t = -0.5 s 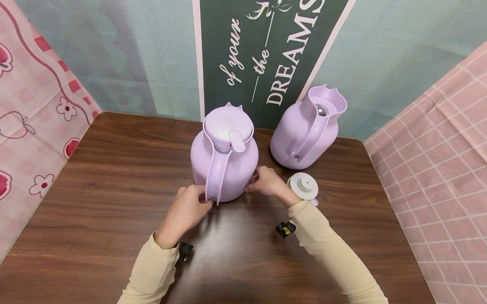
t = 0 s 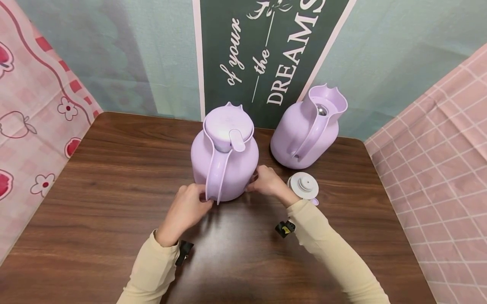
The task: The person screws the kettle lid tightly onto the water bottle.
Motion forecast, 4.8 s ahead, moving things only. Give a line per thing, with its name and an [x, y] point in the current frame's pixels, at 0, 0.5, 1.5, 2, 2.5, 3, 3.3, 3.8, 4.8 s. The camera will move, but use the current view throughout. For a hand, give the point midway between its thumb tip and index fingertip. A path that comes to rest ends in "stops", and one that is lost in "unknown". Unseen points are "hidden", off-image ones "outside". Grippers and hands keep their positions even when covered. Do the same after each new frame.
purple thermos kettle: [224, 156] [224, 155] [220, 153] [211, 147] [204, 143] [198, 138] [195, 135] [193, 132] [188, 127]
left hand: [213, 204] [213, 203] [205, 199] [198, 193] [190, 187] [181, 182] [179, 179] [177, 175] [174, 167]
right hand: [253, 186] [252, 186] [247, 184] [240, 180] [234, 174] [228, 168] [226, 165] [222, 163] [218, 157]

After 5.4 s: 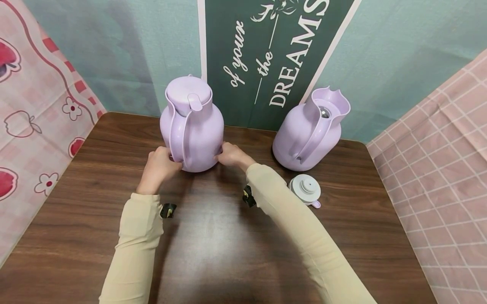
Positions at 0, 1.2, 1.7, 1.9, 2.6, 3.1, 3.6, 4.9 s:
left hand: [179, 165] [179, 163] [179, 164] [180, 167] [187, 175] [193, 181] [198, 185] [202, 187]
right hand: [220, 152] [221, 150] [229, 156] [233, 159] [241, 165] [246, 170] [252, 172] [279, 175]

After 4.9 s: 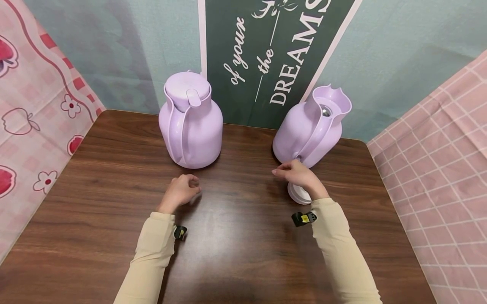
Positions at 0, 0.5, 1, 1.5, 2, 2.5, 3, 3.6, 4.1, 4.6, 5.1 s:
purple thermos kettle: [311, 129] [311, 129] [311, 129] [311, 129] [311, 129] [311, 130] [311, 129] [309, 129] [302, 132] [296, 134] [288, 137]
left hand: [202, 185] [202, 185] [205, 186] [209, 187] [213, 188] [215, 189] [217, 189] [218, 190] [221, 190] [227, 190] [232, 191]
right hand: [280, 174] [293, 176] [301, 171] [308, 164] [309, 160] [310, 159] [310, 160] [311, 163] [307, 165] [301, 168] [293, 171]

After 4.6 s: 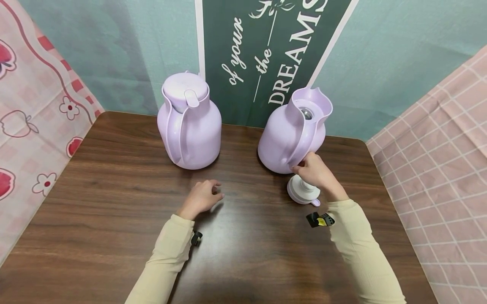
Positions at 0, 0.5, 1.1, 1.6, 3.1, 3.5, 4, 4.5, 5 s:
purple thermos kettle: [294, 133] [287, 137] [279, 142] [275, 147] [260, 156] stops
left hand: [226, 191] [231, 192] [239, 186] [240, 180] [232, 174] [233, 175] [231, 184] [242, 194] [257, 201]
right hand: [300, 168] [292, 171] [283, 178] [279, 184] [266, 201] [266, 201] [267, 203] [275, 203] [293, 195]

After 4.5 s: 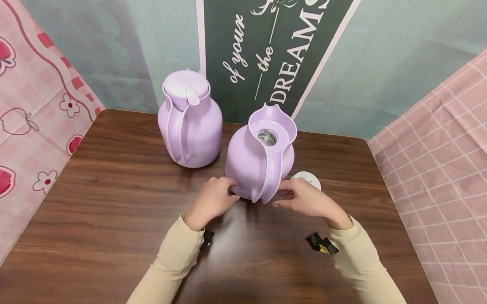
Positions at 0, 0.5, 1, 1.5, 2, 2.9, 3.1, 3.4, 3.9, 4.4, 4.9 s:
purple and white kettle lid: [307, 181] [307, 181] [307, 181] [307, 181] [307, 181] [304, 186] [304, 186] [304, 186] [305, 185] [314, 176] [329, 162]
left hand: [243, 193] [257, 200] [260, 199] stops
right hand: [276, 202] [294, 195] [308, 187] [316, 183] [312, 184] [308, 185] [309, 185] [309, 184] [311, 183] [320, 175] [335, 161]

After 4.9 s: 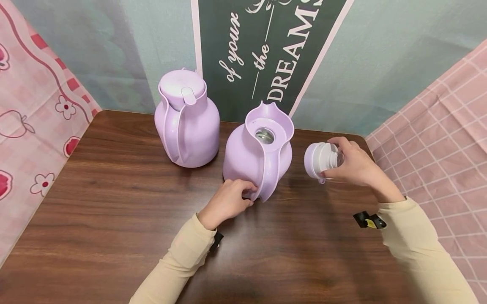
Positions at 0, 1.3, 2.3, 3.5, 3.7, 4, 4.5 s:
purple and white kettle lid: [321, 160] [326, 100] [290, 84] [272, 103] [270, 107] [272, 113] [271, 117]
right hand: [332, 158] [340, 96] [305, 86] [290, 106] [288, 111] [290, 117] [290, 125]

